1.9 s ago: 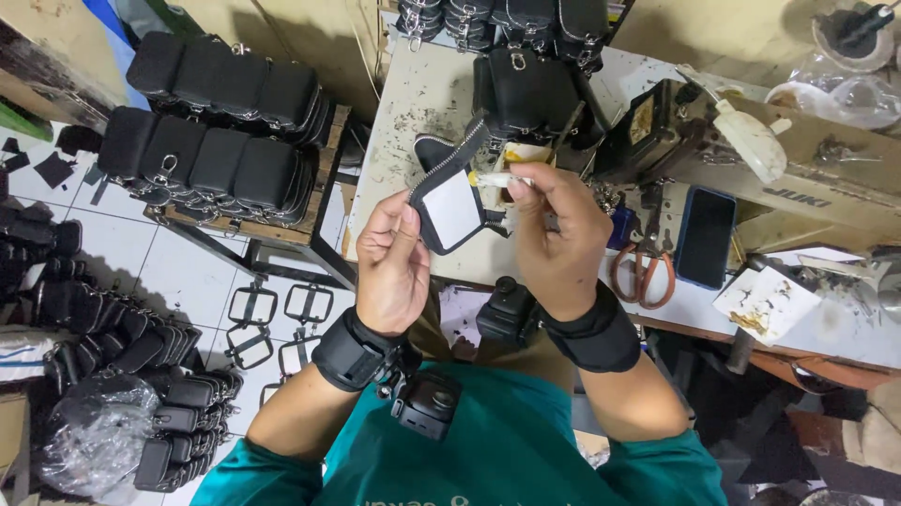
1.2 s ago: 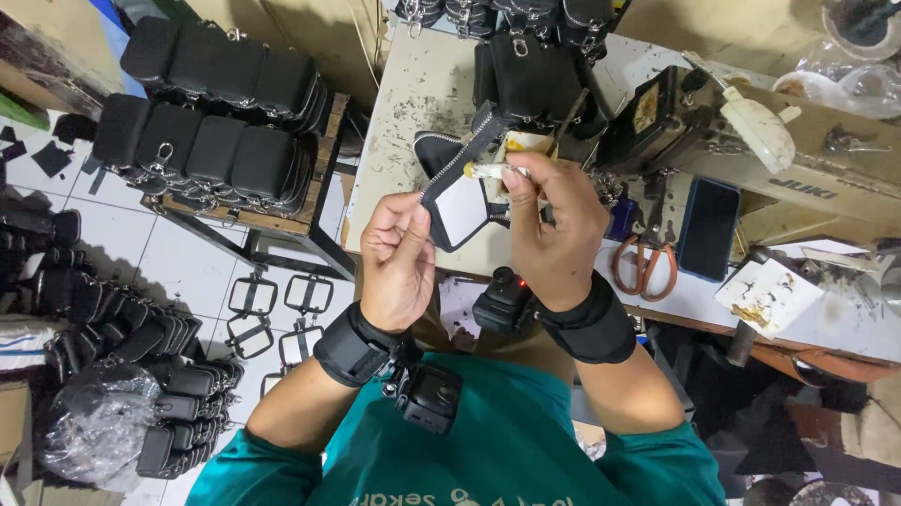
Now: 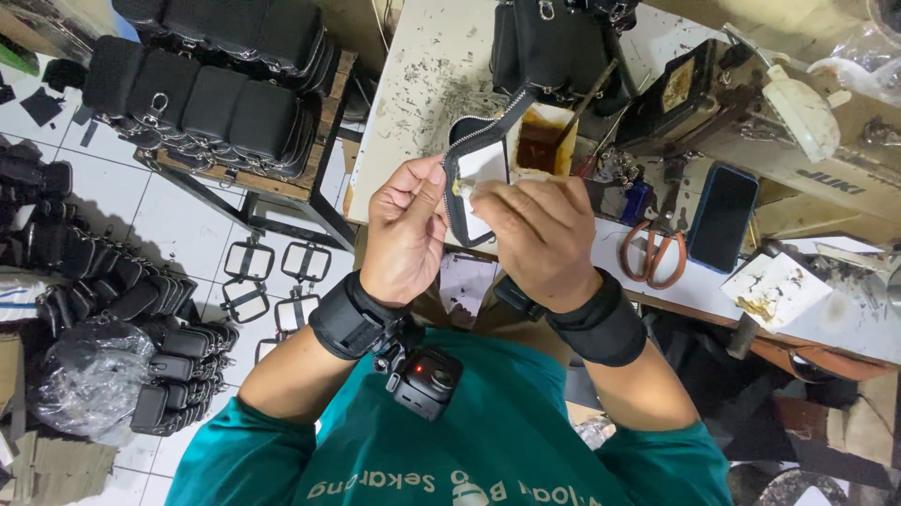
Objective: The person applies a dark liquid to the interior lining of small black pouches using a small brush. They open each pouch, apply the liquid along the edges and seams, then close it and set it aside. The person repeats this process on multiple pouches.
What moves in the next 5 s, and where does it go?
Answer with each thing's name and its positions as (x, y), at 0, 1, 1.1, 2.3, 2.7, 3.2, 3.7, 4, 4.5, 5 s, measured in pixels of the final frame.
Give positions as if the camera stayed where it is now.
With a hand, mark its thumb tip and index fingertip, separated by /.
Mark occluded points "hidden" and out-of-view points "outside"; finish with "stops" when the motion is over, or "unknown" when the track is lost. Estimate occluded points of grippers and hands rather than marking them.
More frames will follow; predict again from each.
black zip pouch with white lining: (480, 171) (475, 175) (475, 174) (473, 185) (481, 197) (477, 203) (510, 176) (494, 176) (392, 137) (414, 152)
small white glue brush: (470, 190) (464, 213) (465, 211) (523, 201) (491, 237) (481, 239) (513, 188) (498, 194) (559, 145) (551, 144)
left hand: (437, 172)/(452, 163) (431, 168)/(447, 163) (432, 169)/(447, 165) (426, 160)/(444, 155) (441, 170)/(456, 165) (450, 165)/(461, 168) (438, 211)/(464, 204) (441, 206)/(447, 202) (330, 155)/(339, 158) (352, 164)/(362, 166)
right hand: (481, 198)/(465, 199) (481, 225)/(458, 222) (482, 221)/(457, 218) (546, 194)/(540, 189) (516, 226)/(506, 224) (502, 223)/(494, 221) (536, 180)/(528, 178) (521, 187)/(516, 185) (562, 137)/(561, 133) (553, 133)/(552, 128)

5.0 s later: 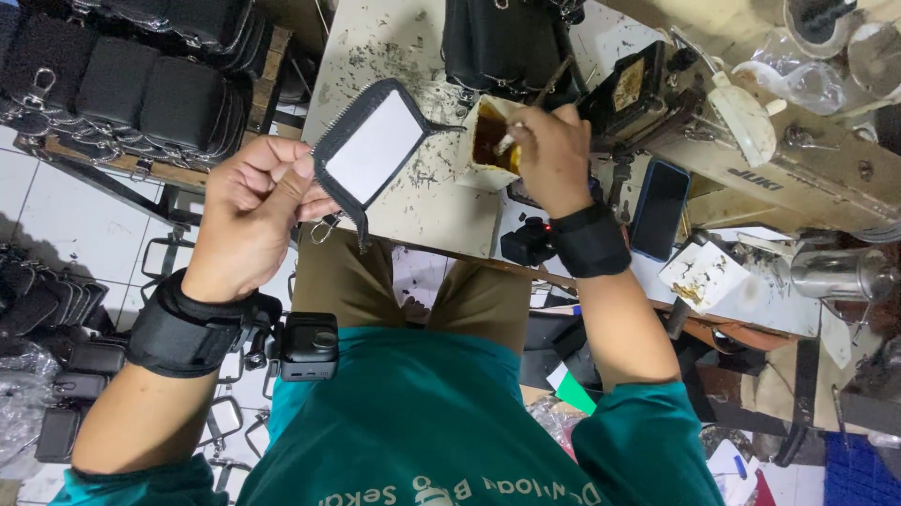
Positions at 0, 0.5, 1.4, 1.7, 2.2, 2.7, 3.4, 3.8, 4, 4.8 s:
black zip pouch with white lining: (372, 146) (421, 158) (441, 172) (440, 174) (431, 168) (431, 186) (419, 162) (424, 170) (442, 167) (364, 138)
small white glue brush: (508, 139) (526, 154) (410, 216) (419, 236) (468, 179) (444, 177) (554, 200) (476, 212) (488, 193) (516, 143)
left hand: (302, 158)/(314, 160) (363, 158)/(374, 157) (380, 165)/(393, 174) (374, 164)/(389, 176) (366, 168)/(380, 174) (373, 181)/(382, 184) (338, 149)/(358, 150) (352, 156)/(368, 147) (374, 170)/(388, 158) (298, 167)/(301, 149)
right hand: (510, 128)/(509, 123) (550, 143)/(543, 136) (429, 213)/(406, 217) (429, 244)/(408, 246) (499, 184)/(471, 183) (473, 188)/(442, 182) (575, 190)/(571, 188) (539, 186)/(532, 184) (526, 178)/(519, 176) (521, 133)/(520, 131)

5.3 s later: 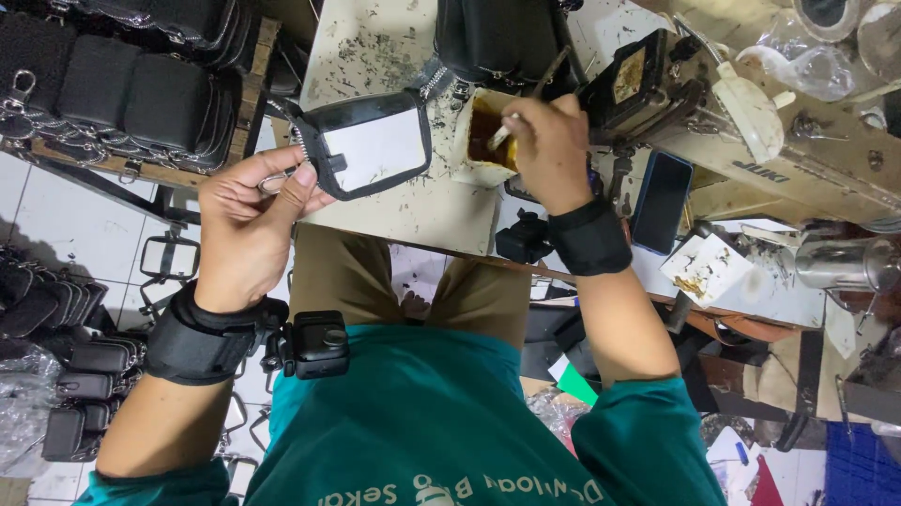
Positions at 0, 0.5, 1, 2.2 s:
black zip pouch with white lining: (366, 143) (418, 148) (426, 166) (434, 170)
small white glue brush: (503, 132) (496, 151) (418, 153) (403, 200)
left hand: (307, 171)/(312, 154) (363, 165)/(371, 142) (389, 179)/(400, 160) (377, 175)/(393, 160)
right hand: (507, 118)/(503, 117) (516, 135)/(498, 126) (432, 142)/(417, 129) (422, 200)/(401, 200)

